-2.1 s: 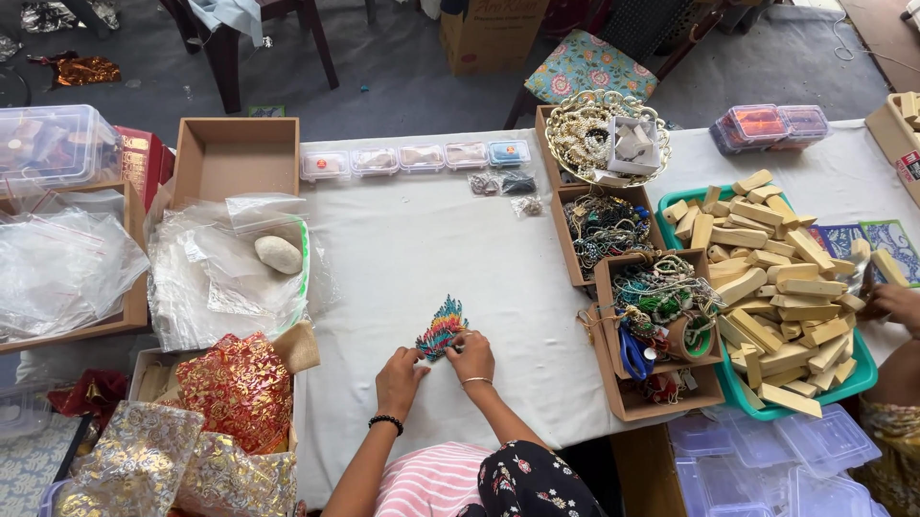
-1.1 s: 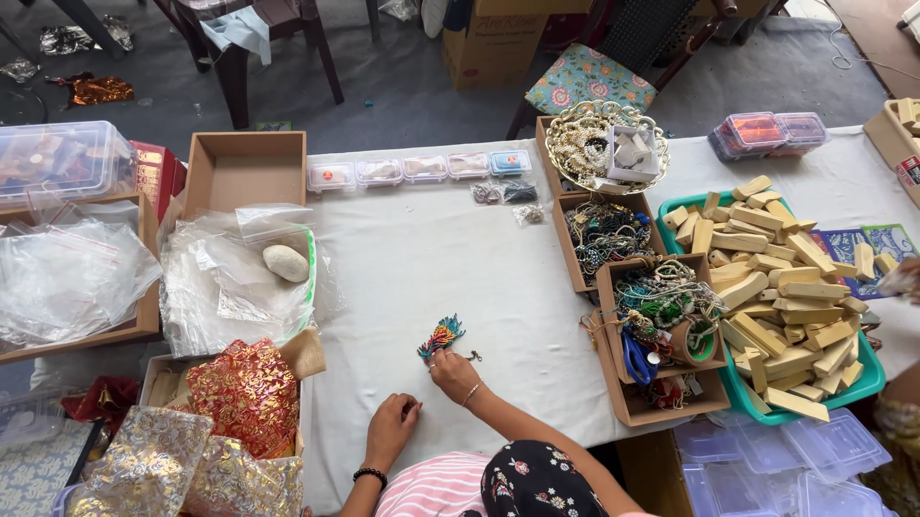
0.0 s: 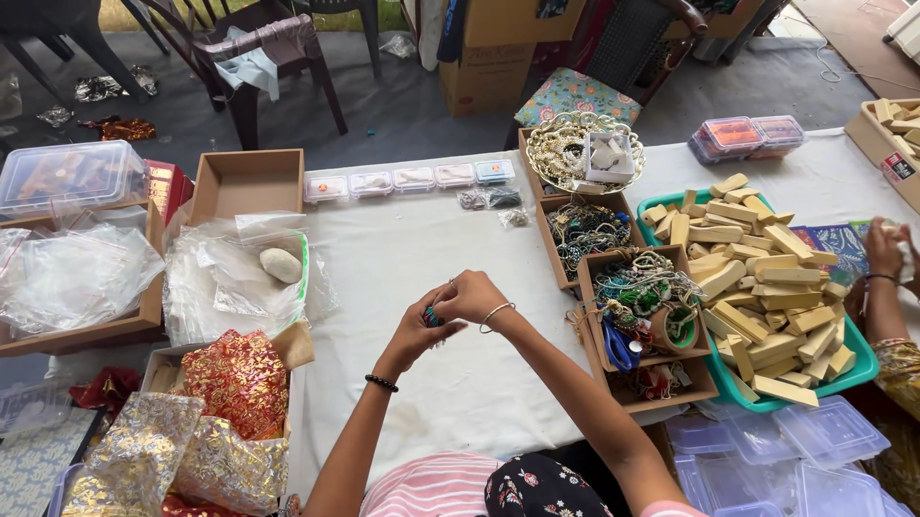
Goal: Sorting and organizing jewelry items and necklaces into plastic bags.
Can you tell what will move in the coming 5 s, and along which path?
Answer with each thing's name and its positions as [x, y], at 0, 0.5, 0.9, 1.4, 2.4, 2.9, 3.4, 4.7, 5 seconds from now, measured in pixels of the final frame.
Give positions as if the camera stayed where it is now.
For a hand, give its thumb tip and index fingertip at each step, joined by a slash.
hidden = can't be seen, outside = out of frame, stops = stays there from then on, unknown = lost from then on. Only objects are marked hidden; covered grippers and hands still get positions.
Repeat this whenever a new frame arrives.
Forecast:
multicolored beaded necklace: [433, 314] [464, 320] [488, 343] [485, 371] [430, 345] [433, 348] [435, 351] [505, 322] [522, 327]
small clear zip bag: hidden hidden hidden hidden hidden hidden [64, 182] [469, 301] [477, 335]
left hand: [459, 329]/[454, 286] [486, 307]/[489, 284] [504, 307]/[511, 293] [439, 374]/[448, 370] [145, 220]/[135, 212] [132, 223]/[112, 222] [102, 201]/[83, 209] [480, 323]/[468, 321] [483, 334]/[472, 327]
right hand: [442, 309]/[440, 308] [478, 308]/[458, 309] [486, 309]/[471, 310] [486, 359]/[476, 354] [434, 336]/[422, 330] unknown

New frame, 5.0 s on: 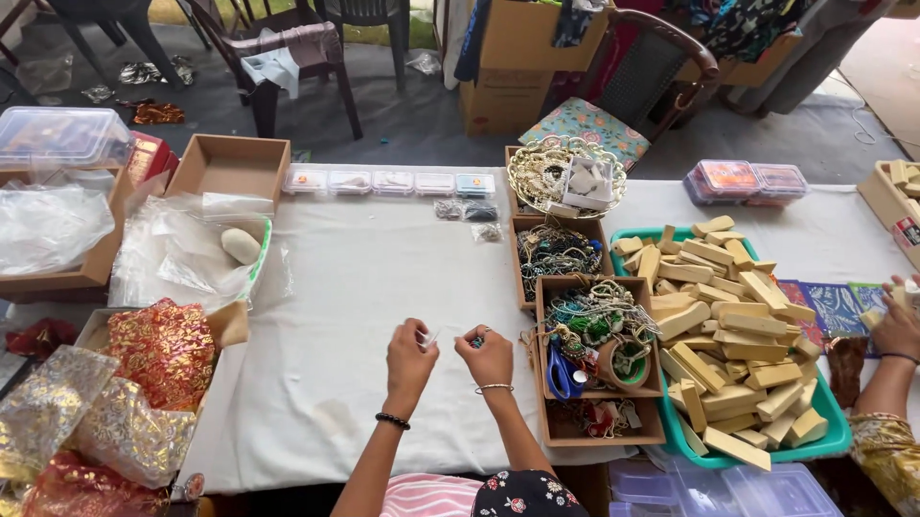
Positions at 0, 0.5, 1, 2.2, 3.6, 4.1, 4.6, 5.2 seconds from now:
multicolored beaded necklace: [476, 340] [450, 351] [454, 361] [433, 339] [446, 334] [444, 332] [441, 339] [449, 339]
small clear zip bag: [427, 342] [437, 356] [441, 368] [429, 349] [441, 345] [439, 341] [439, 343] [448, 342]
left hand: [433, 342]/[424, 332] [438, 359]/[435, 349] [437, 359]/[433, 354] [436, 353]/[433, 349] [431, 354]/[432, 340] [433, 343]/[432, 331] [433, 334]/[432, 329] [441, 335]/[445, 323]
right hand: [461, 337]/[468, 341] [457, 350]/[451, 329] [455, 357]/[453, 341] [443, 322]/[439, 306] [451, 319]/[448, 304] [448, 315]/[444, 302] [444, 323]/[440, 311] [452, 328]/[446, 319]

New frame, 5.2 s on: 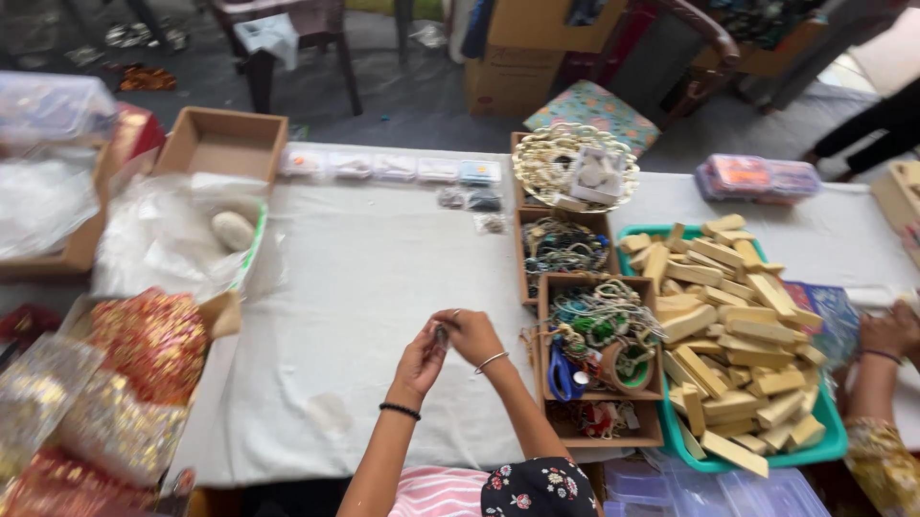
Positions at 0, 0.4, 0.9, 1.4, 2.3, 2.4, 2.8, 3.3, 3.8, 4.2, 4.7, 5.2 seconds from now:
multicolored beaded necklace: [440, 335] [465, 316] [452, 323] [432, 334] [427, 336] [428, 334] [423, 328] [413, 334] [418, 346] [411, 235] [394, 331] [412, 312]
small clear zip bag: [438, 337] [460, 325] [445, 327] [423, 336] [424, 338] [424, 336] [423, 331] [414, 336] [418, 343] [412, 239] [397, 326] [410, 320]
left hand: [431, 329]/[436, 317] [441, 322]/[451, 308] [440, 330]/[437, 316] [407, 337]/[407, 330] [411, 329]/[412, 323] [411, 327]/[411, 321] [416, 325]/[414, 315] [407, 345]/[410, 310] [407, 338]/[402, 337] [384, 264]/[401, 252] [379, 305]/[380, 309] [391, 336]/[385, 335]
right hand: [444, 324]/[438, 315] [463, 318]/[474, 295] [442, 329]/[459, 317] [422, 343]/[446, 338] [433, 351]/[434, 330] [440, 344]/[438, 331] [435, 337]/[433, 324] [441, 341]/[420, 328] [435, 332]/[437, 328] [436, 264]/[447, 262] [426, 314]/[428, 311] [431, 341]/[436, 341]

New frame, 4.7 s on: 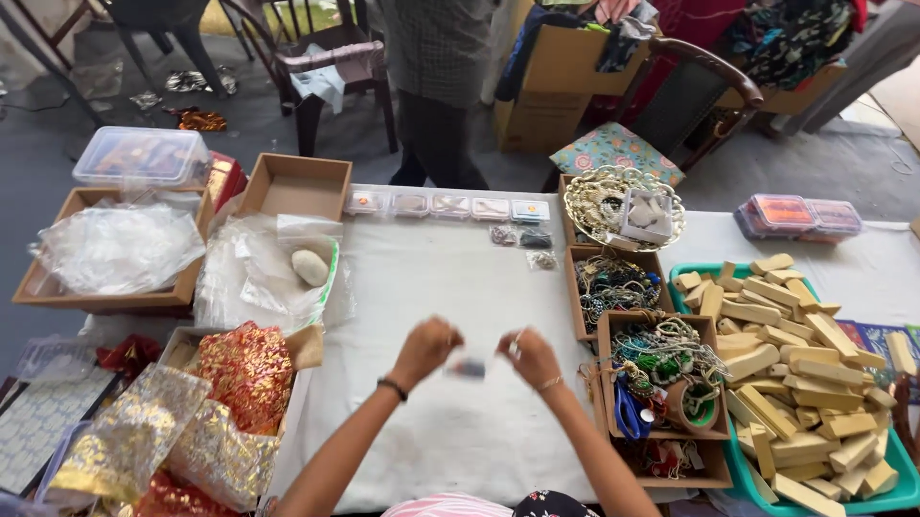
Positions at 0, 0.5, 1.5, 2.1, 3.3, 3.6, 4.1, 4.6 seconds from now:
multicolored beaded necklace: [470, 369] [484, 350] [475, 358] [481, 362] [483, 416] [482, 412] [484, 389] [477, 392]
small clear zip bag: [473, 363] [482, 357] [475, 366] [482, 367] [483, 404] [483, 402] [485, 382] [478, 387]
left hand: [456, 343]/[457, 347] [465, 374]/[460, 372] [466, 401]/[467, 397] [471, 387]/[472, 382] [470, 392]/[457, 374] [472, 397]/[467, 387] [470, 384]/[469, 385] [466, 375]/[474, 378]
right hand: [499, 352]/[502, 349] [502, 379]/[507, 379] [492, 403]/[486, 386] [499, 406]/[504, 366] [497, 387]/[499, 375] [500, 394]/[500, 377] [496, 393]/[496, 386] [489, 384]/[486, 380]

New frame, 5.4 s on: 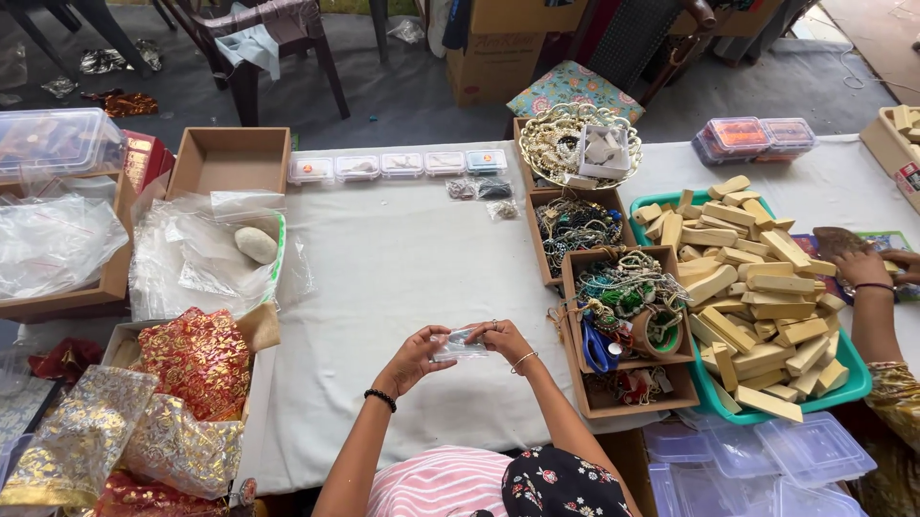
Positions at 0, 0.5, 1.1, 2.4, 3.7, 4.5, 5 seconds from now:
multicolored beaded necklace: [459, 343] [478, 339] [464, 276] [411, 269] [481, 227] stops
small clear zip bag: [459, 343] [478, 339] [464, 276] [413, 269] [481, 227] stops
left hand: [442, 336]/[449, 331] [453, 347]/[460, 320] [445, 252]/[458, 257] [403, 264]/[406, 264] [488, 216]/[485, 210] unknown
right hand: [483, 339]/[467, 339] [474, 349]/[461, 311] [465, 276]/[464, 274] [469, 235]/[496, 224] [480, 270]/[500, 250] [503, 251]/[509, 259] [559, 232]/[556, 225]

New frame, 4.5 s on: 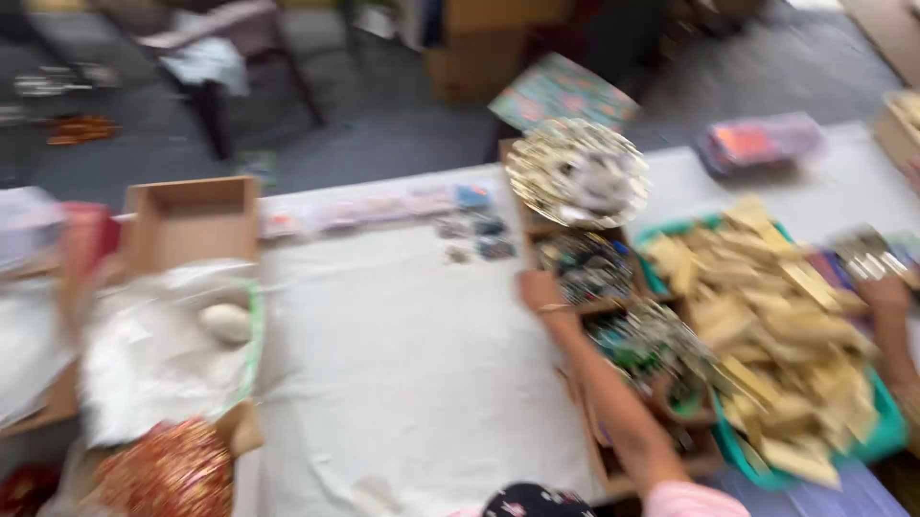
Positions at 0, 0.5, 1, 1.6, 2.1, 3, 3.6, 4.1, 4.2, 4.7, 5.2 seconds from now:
black multi-strand necklace: hidden hidden [598, 251] [556, 301] [418, 376] [414, 426] [439, 422] [442, 472] [448, 490] [474, 485] [453, 467]
right hand: [525, 277]/[531, 283] [585, 253]/[581, 245] [615, 222]/[618, 215] [649, 220]/[648, 208] [520, 337]/[509, 330] [492, 417]/[488, 412] [530, 402]/[523, 393] [454, 444]/[444, 412] [461, 450]/[457, 434] [489, 416]/[477, 399] [464, 445]/[466, 436]

